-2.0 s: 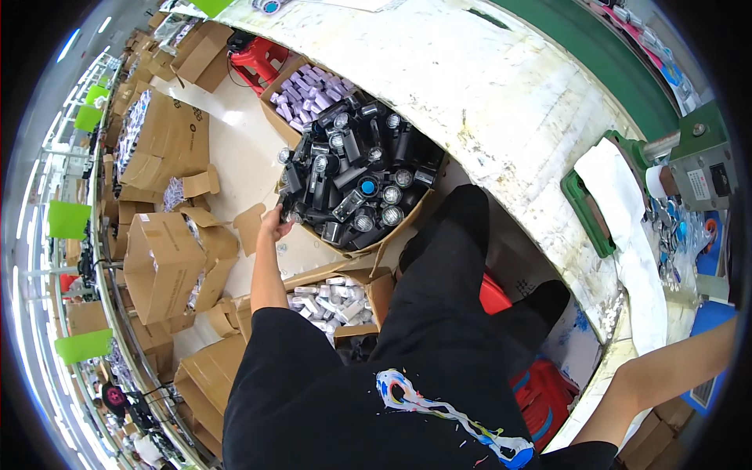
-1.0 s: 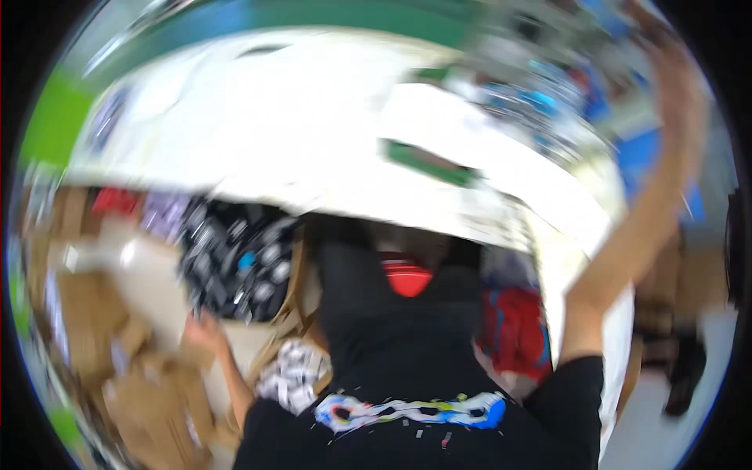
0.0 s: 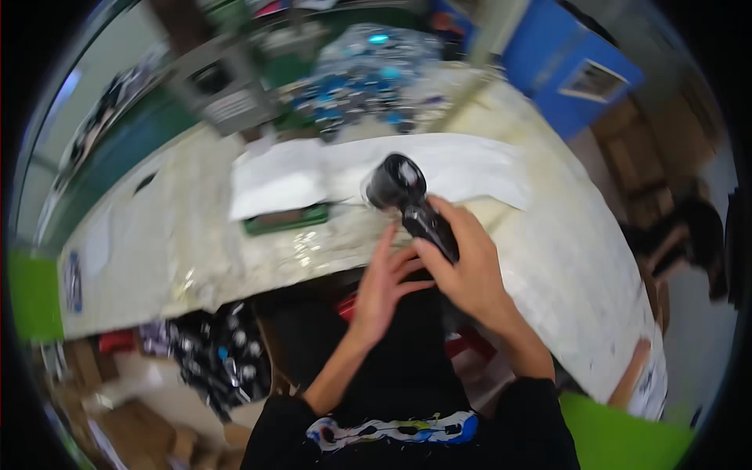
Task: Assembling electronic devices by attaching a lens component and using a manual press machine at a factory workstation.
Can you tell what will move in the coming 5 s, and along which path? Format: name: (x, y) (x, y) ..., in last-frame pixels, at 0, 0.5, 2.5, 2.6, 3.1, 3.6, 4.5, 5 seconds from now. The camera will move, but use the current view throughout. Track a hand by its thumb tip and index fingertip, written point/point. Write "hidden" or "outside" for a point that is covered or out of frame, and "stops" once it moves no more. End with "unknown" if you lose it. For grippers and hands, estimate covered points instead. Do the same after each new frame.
black handheld fan with clear casing: (417, 211) (305, 229) (279, 219) (273, 224) (291, 216) (301, 220) (298, 221) (284, 203)
round blue lens cap: hidden hidden (435, 169) (449, 172) (375, 153) (269, 174) (271, 175) (263, 161)
left hand: (376, 258)/(392, 229) (279, 231)/(321, 217) (259, 223)/(286, 198) (252, 229)/(278, 204) (266, 219)/(308, 223) (277, 222)/(315, 221) (274, 222)/(315, 222) (260, 203)/(294, 184)
right hand: (427, 242)/(439, 200) (349, 142)/(349, 137) (434, 178)/(436, 169) (450, 182)/(452, 170) (383, 167)/(380, 150) (284, 182)/(279, 168) (307, 195)/(281, 178) outside

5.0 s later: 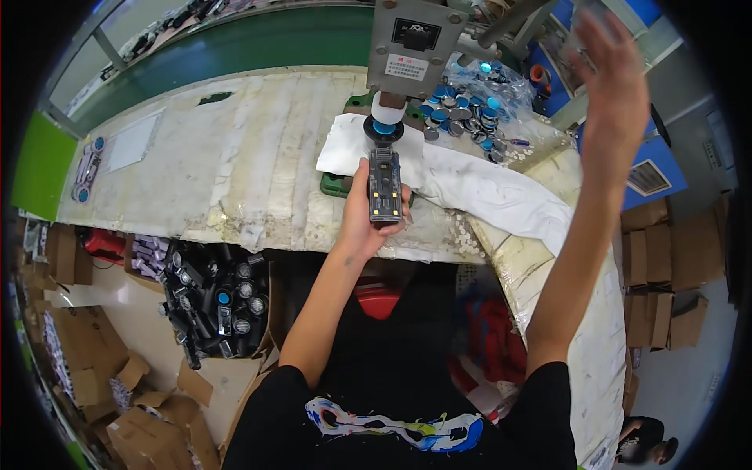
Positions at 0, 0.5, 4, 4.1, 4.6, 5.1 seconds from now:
press lever with red knob: (513, 20) (515, 16) (523, 4) (523, 4) hidden hidden
left hand: (363, 163)/(400, 161) (360, 155)/(400, 159) (209, 257)/(206, 255) (209, 257)/(205, 253) (372, 284)/(365, 272) (391, 281)/(376, 286)

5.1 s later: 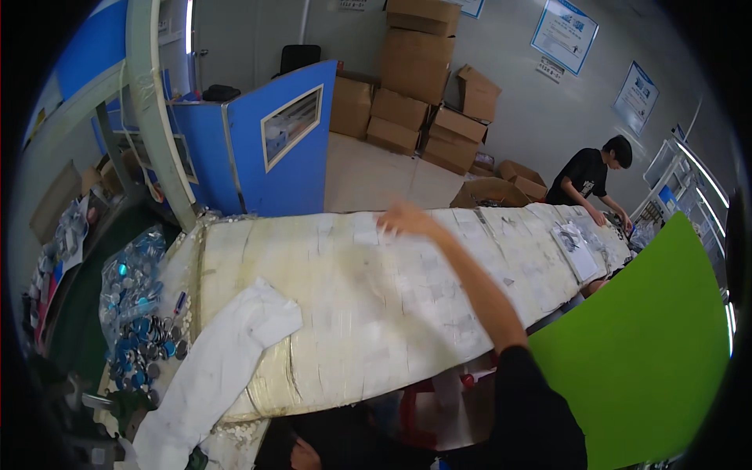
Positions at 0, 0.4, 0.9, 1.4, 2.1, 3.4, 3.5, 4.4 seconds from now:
right hand: (374, 216)/(378, 197) (428, 53)/(457, 41) (345, 255)/(346, 240) (339, 256)/(340, 252) (338, 258)/(338, 252) (434, 55)/(452, 48) (407, 85)/(417, 77) (304, 266)/(314, 269)

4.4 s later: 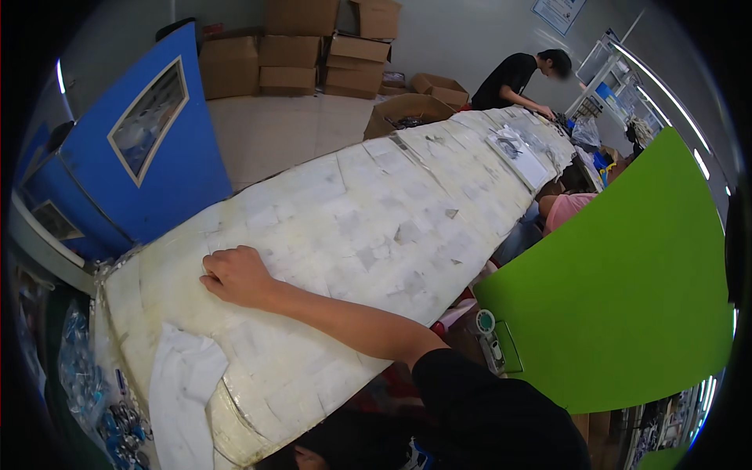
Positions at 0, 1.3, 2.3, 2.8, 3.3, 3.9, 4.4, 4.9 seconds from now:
right hand: (208, 278)/(220, 277) (380, 160)/(375, 153) (201, 316)/(211, 308) (201, 314)/(211, 307) unknown

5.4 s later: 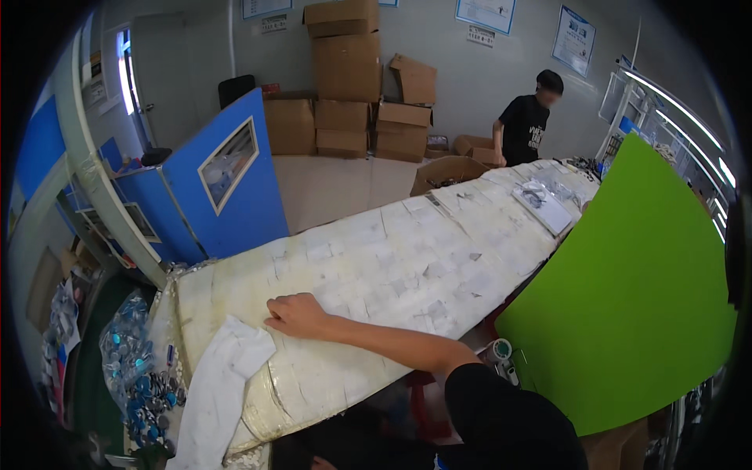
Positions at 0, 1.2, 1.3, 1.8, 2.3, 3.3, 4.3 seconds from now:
left hand: (322, 456)/(312, 463) (313, 460)/(315, 467) (315, 460)/(316, 466) (310, 463)/(307, 462) outside outside outside
right hand: (270, 320)/(280, 315) (268, 320)/(280, 319) (270, 320)/(282, 320) (274, 311)/(287, 310) (270, 291)/(280, 282) (265, 356)/(274, 346) outside

